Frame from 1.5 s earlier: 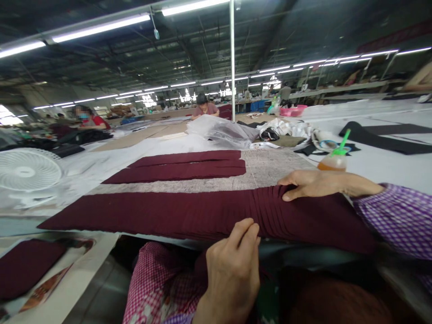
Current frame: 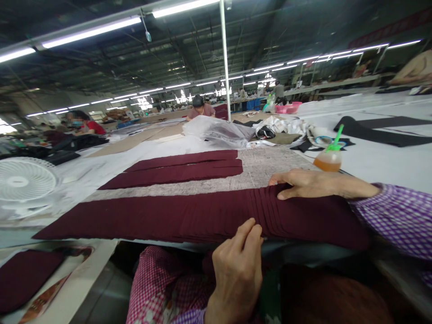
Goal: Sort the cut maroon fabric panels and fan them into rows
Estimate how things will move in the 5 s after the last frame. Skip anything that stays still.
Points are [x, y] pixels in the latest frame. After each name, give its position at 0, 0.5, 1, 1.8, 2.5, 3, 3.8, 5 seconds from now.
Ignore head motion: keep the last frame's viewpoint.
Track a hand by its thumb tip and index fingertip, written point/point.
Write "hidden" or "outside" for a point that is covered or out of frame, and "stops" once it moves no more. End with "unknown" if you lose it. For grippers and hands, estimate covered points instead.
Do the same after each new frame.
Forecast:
small bunch of maroon fabric pieces: [209, 265] [211, 269] [211, 267] [211, 267] [217, 270] [220, 272] [227, 278] [227, 278]
left hand: [257, 236]/[262, 227] [258, 238]/[265, 231] [261, 236]/[265, 232] [264, 237]/[265, 229] [272, 241]/[275, 227] [269, 242]/[284, 216] [273, 248]/[282, 223] [273, 247]/[282, 223]
right hand: [280, 197]/[269, 189] [278, 195]/[273, 190] [273, 193]/[276, 194] [271, 193]/[272, 196] [270, 194]/[262, 189] [272, 196]/[262, 193] stops

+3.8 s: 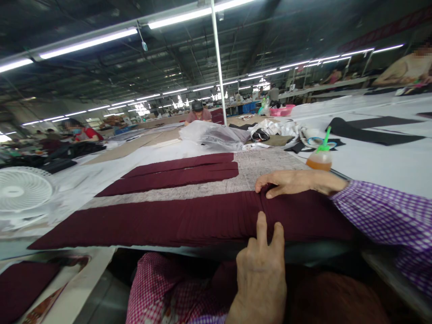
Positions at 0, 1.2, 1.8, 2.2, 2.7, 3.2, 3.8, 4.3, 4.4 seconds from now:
left hand: [269, 248]/[277, 223] [269, 248]/[277, 223] [271, 249]/[277, 223] [270, 250]/[277, 224] [271, 247]/[277, 222] [270, 248]/[262, 213] [265, 246]/[275, 221] stops
right hand: [266, 197]/[257, 194] [268, 197]/[256, 194] [269, 197]/[256, 193] [271, 197]/[260, 194] [278, 199]/[276, 194] [277, 195]/[282, 198] [275, 197]/[282, 200] [276, 192]/[275, 192] [275, 191]/[275, 192]

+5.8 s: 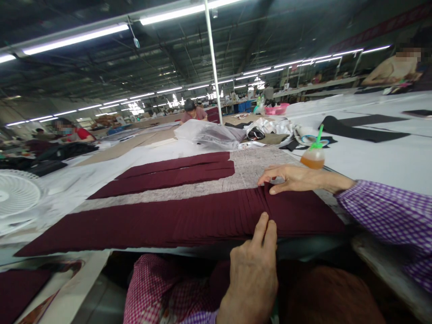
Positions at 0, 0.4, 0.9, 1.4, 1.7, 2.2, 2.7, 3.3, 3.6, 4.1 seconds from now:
left hand: [265, 246]/[271, 221] [266, 246]/[271, 221] [265, 246]/[271, 221] [267, 243]/[263, 212] [267, 243]/[264, 213] [268, 245]/[275, 220] [268, 245]/[277, 221] [268, 243]/[274, 214] [264, 247]/[279, 222] [269, 244]/[274, 216]
right hand: [268, 193]/[259, 188] [266, 195]/[256, 192] [268, 191]/[264, 188] [283, 194]/[285, 194] [285, 195]/[290, 195] [282, 194]/[278, 190] [280, 190]/[285, 190] [279, 190]/[281, 190] [287, 190]/[281, 186] [298, 188]/[287, 182]

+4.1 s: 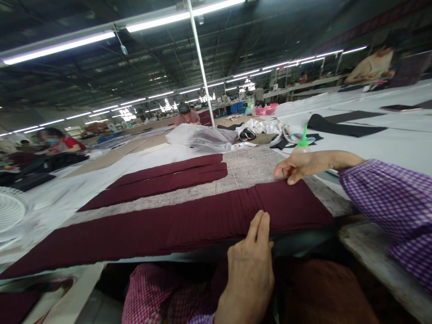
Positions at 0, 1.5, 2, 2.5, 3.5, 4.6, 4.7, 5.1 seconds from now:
left hand: [263, 243]/[266, 214] [263, 240]/[269, 217] [260, 244]/[272, 219] [264, 242]/[267, 217] [259, 250]/[274, 220] stops
right hand: [288, 186]/[277, 180] [287, 187]/[275, 179] [287, 183]/[276, 176] [287, 190]/[274, 183] [282, 191]/[273, 184] [259, 192]/[248, 185] [259, 192]/[248, 184] [271, 189]/[269, 188]

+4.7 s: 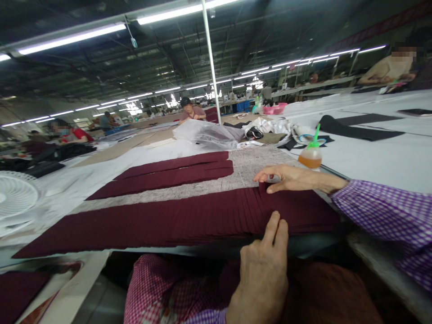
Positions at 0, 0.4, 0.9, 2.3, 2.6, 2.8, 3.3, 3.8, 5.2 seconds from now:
stack of maroon fabric panels: [297, 210] [299, 203] [301, 204] [302, 202] [298, 200] [300, 202] [306, 202] [307, 204] [273, 214]
small bunch of maroon fabric pieces: [229, 281] [229, 282] [223, 280] [237, 289] [237, 290] [236, 290] [236, 290] [234, 286] hidden
left hand: [271, 250]/[282, 220] [274, 247]/[283, 221] [268, 238]/[269, 210] [291, 267]/[302, 241] [293, 268]/[303, 242] [291, 267]/[303, 242] [290, 266]/[301, 241] [288, 259]/[297, 234] [288, 268]/[291, 250]
right hand: [266, 192]/[255, 183] [279, 189]/[276, 188] [285, 191]/[289, 189] [289, 189]/[288, 188] [287, 187]/[286, 186] [287, 190]/[288, 188] [283, 190]/[294, 190] [282, 191]/[293, 191] [268, 212]/[249, 193]

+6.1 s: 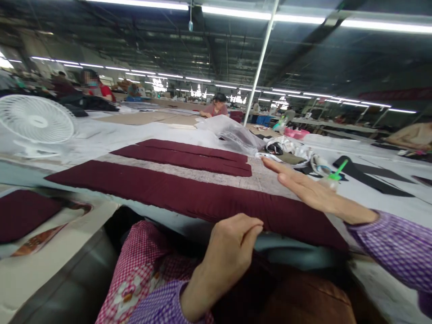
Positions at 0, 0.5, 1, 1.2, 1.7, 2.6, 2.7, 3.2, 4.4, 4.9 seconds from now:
small bunch of maroon fabric pieces: [246, 288] [225, 250] [168, 197] [163, 195] [155, 209] [135, 213] [133, 213] [132, 214] [137, 212] [137, 218]
left hand: [259, 226]/[270, 228] [210, 179]/[220, 183] [83, 171]/[142, 160] [129, 179]/[144, 166] [117, 192]/[126, 185] [98, 199]/[96, 174] [98, 197]/[97, 176] [98, 199]/[106, 181] [104, 202]/[113, 183] [110, 205]/[121, 196]
right hand: [277, 180]/[262, 161] [280, 195]/[262, 180] [169, 185]/[176, 173] [162, 177]/[171, 165] [163, 179]/[145, 166] [137, 174]/[174, 173] [137, 175]/[171, 175] [122, 177]/[143, 164] [131, 173]/[158, 174] [109, 161]/[147, 166]

